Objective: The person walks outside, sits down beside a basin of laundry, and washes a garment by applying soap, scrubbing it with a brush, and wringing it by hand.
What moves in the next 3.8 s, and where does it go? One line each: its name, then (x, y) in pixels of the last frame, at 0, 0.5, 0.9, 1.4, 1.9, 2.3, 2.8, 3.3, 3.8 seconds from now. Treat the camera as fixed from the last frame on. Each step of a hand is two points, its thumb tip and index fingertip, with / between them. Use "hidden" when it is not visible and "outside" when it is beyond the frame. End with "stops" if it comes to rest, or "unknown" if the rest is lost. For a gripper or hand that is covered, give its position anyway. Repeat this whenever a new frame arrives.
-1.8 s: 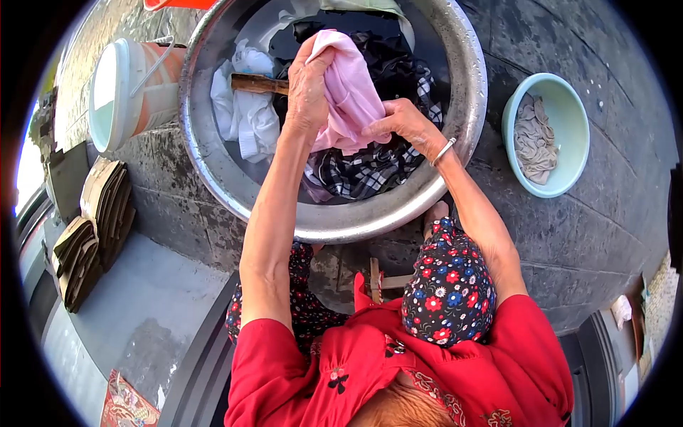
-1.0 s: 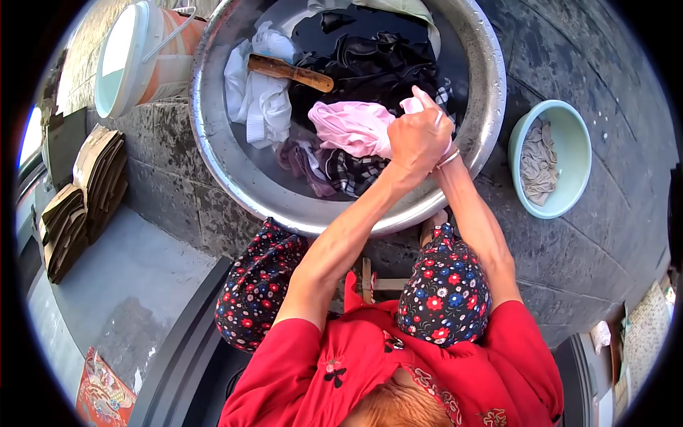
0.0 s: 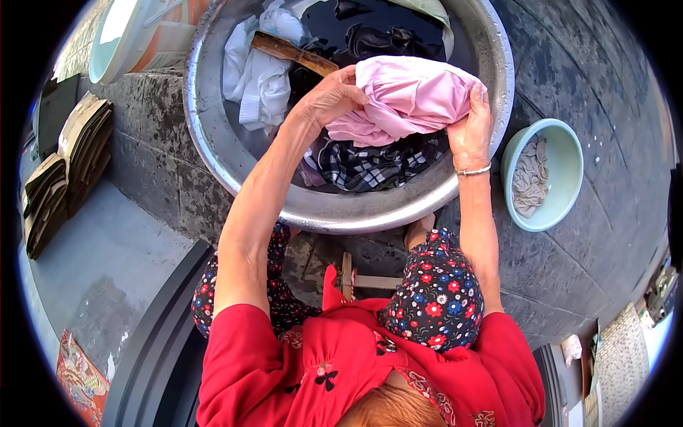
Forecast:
pink shirt: (408, 98) (419, 106) (404, 100) (354, 113) (407, 104) (415, 109) (366, 112) (344, 154) outside
left hand: (370, 97)/(378, 71) (377, 110)/(381, 90) (400, 73)/(400, 67) (428, 89)/(421, 93) (422, 72)/(414, 73) (374, 106)/(375, 98) (461, 97)/(451, 102) (355, 32)/(355, 54) unknown
right hand: (481, 85)/(468, 75) (497, 102)/(494, 89) (481, 87)/(435, 78) (434, 88)/(421, 92) (455, 84)/(449, 75) (483, 91)/(476, 87) (455, 95)/(441, 101) (319, 122)/(331, 99) unknown

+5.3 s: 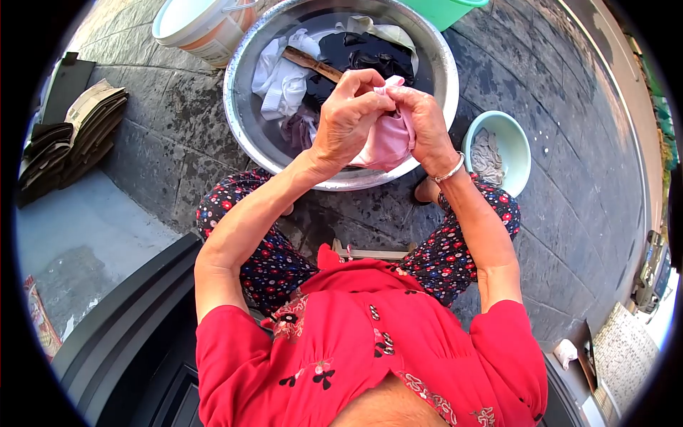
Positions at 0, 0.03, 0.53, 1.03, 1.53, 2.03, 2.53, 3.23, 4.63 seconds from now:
pink shirt: (387, 137) (389, 136) (409, 116) (395, 101) (388, 107) (349, 116) (360, 118) (375, 91) (371, 85)
left hand: (382, 110)/(390, 103) (381, 108)/(387, 98) (383, 102)/(382, 89) (345, 71)/(354, 75) (363, 74)/(369, 78) (412, 74)/(403, 77) (364, 40)/(357, 54) (336, 52)/(342, 46) (490, 84)/(478, 78)
right hand: (397, 85)/(379, 91) (401, 84)/(384, 90) (440, 79)/(427, 80) (454, 67)/(442, 62) (436, 67)/(423, 65) (400, 55)/(400, 71) (375, 54)/(363, 61) (418, 61)/(418, 51) (393, 99)/(386, 81)

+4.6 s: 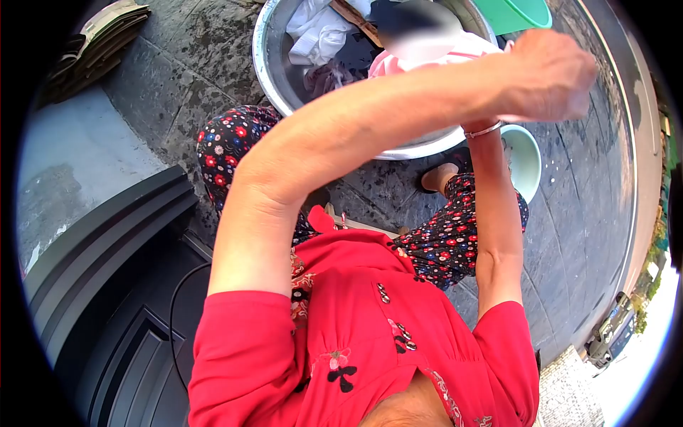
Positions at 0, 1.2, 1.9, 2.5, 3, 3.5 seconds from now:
pink shirt: (432, 56) (452, 75) (446, 71) (461, 77) (497, 66) (467, 47)
left hand: (555, 100)/(545, 90) outside outside outside (461, 90)/(479, 25) outside/(429, 2)
right hand: (442, 78)/(440, 58) (474, 133)/(488, 105) (488, 121)/(501, 102) (499, 98)/(513, 86) (493, 72)/(505, 68) (496, 65)/(519, 51)

